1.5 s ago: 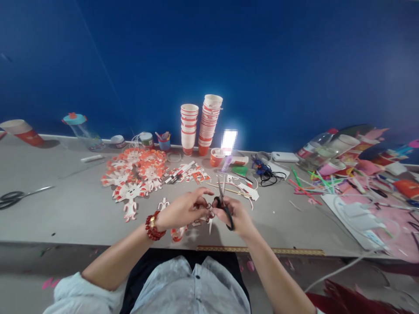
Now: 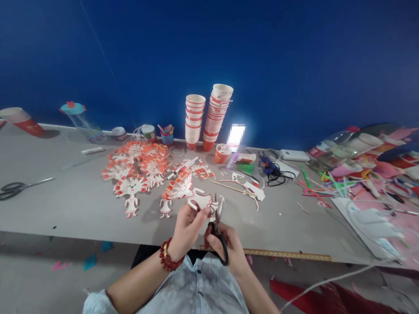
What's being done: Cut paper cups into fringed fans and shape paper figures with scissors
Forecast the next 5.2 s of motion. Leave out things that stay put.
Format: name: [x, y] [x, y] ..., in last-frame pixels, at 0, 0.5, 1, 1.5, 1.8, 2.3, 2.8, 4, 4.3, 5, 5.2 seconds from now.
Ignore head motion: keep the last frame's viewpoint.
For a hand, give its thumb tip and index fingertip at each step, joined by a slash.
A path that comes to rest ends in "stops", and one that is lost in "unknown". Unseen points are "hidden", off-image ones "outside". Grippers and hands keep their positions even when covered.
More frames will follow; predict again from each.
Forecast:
paper girl figure with orange fringed hair: [192, 196] [189, 198] [188, 198] [187, 198] [187, 197] [188, 193] [193, 188] [197, 186] [196, 187] [195, 189] [196, 191]
right hand: [208, 236]/[208, 241] [205, 235]/[206, 241] [205, 234]/[205, 240] [205, 233]/[206, 241] [205, 232]/[206, 242] [206, 234]/[212, 245] [209, 236]/[221, 247] [210, 239]/[223, 249] [209, 241]/[222, 248] [210, 238]/[219, 245] [212, 240]/[217, 244]

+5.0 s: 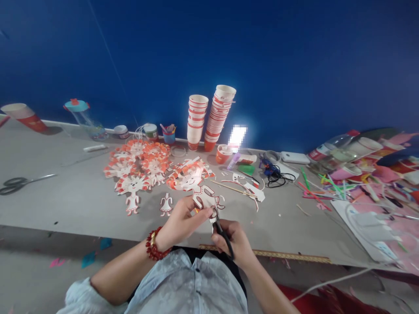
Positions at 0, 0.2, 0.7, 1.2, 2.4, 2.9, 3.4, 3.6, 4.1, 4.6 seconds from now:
paper girl figure with orange fringed hair: [197, 188] [198, 190] [197, 190] [197, 193] [191, 203] [191, 204] [204, 209] [205, 210] [201, 233] [202, 232]
left hand: [213, 208]/[214, 214] [214, 209]/[215, 216] [215, 209]/[215, 215] [214, 209]/[215, 214] [218, 209]/[217, 218] [217, 210]/[216, 218] [211, 249]/[215, 255] [206, 214]/[209, 210] [213, 209]/[215, 215] [211, 208]/[213, 214]
right hand: [210, 236]/[219, 243] [213, 237]/[217, 242] [215, 235]/[221, 243] [214, 234]/[216, 241] [214, 229]/[215, 239] [213, 228]/[214, 237] [216, 231]/[223, 238] [216, 236]/[225, 242] [218, 240]/[221, 249] [215, 236]/[219, 244]

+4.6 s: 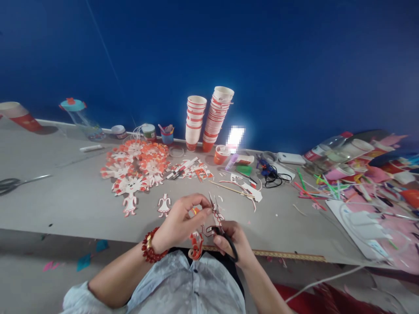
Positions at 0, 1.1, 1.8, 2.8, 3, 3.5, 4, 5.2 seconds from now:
paper girl figure with orange fringed hair: [200, 233] [210, 246] [211, 245] [209, 245] [209, 245] [208, 244] [207, 241] [205, 241]
right hand: [214, 236]/[217, 244] [220, 243]/[213, 242] [220, 242]/[213, 245] [215, 242]/[212, 242] [216, 242]/[210, 241] [216, 238]/[214, 246] [215, 240]/[215, 242] [222, 243]/[217, 244]

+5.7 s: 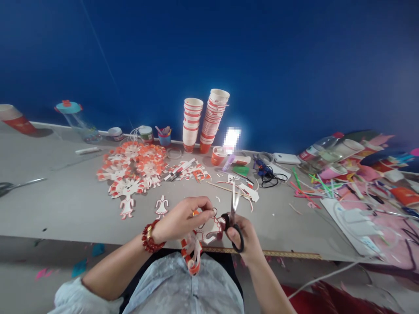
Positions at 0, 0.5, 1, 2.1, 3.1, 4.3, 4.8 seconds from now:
black-handled scissors: [232, 218] [224, 210] [235, 205] [229, 221] [222, 211] [235, 208] [235, 208]
paper girl figure with orange fringed hair: [200, 239] [197, 232] [201, 216] [197, 201] [194, 200] [200, 201] [199, 201]
left hand: [213, 212]/[211, 220] [206, 210]/[209, 210] [206, 240]/[216, 227] [205, 215]/[207, 202] [198, 214]/[205, 203] [196, 196]/[195, 193] [193, 192]/[193, 191]
right hand: [227, 229]/[222, 233] [213, 220]/[217, 222] [221, 210]/[221, 212] [215, 226]/[215, 231] [229, 220]/[230, 211] [205, 194]/[211, 185] [208, 194]/[210, 191]

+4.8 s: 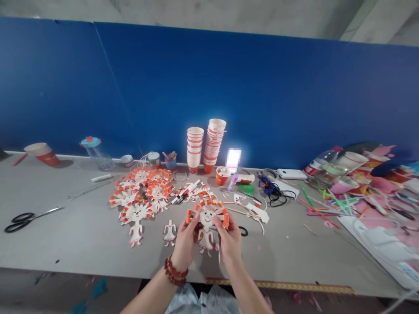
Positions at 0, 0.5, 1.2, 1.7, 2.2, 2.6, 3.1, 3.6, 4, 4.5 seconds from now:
paper girl figure with orange fringed hair: [207, 224] [208, 227] [207, 227] [206, 226] [207, 227] [207, 226] [209, 229] [208, 234] [207, 236] [208, 238]
left hand: [200, 215]/[200, 214] [204, 215]/[202, 220] [207, 218]/[206, 219] [208, 219]/[207, 217] [204, 218]/[203, 219] [205, 222]/[202, 218] [193, 211]/[195, 206] [197, 207]/[200, 202] [203, 210]/[204, 201] [204, 206]/[210, 203]
right hand: [215, 217]/[217, 213] [215, 217]/[217, 216] [215, 219]/[215, 219] [214, 221]/[215, 222] [214, 220]/[215, 221] [215, 219]/[217, 219] [216, 220]/[217, 217] [215, 223]/[216, 220] stops

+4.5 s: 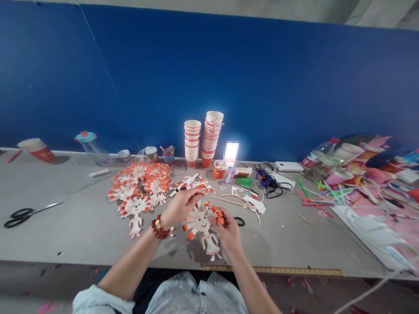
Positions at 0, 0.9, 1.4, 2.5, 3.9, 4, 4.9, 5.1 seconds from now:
paper girl figure with orange fringed hair: [206, 229] [205, 232] [206, 225] [206, 228] [210, 229] [210, 229] [213, 224] [214, 222]
left hand: [202, 197]/[207, 195] [214, 209]/[217, 204] [199, 216]/[199, 204] [199, 208]/[198, 213] [209, 210]/[206, 216] [208, 210]/[207, 214] [204, 214]/[203, 212] [201, 215]/[203, 210]

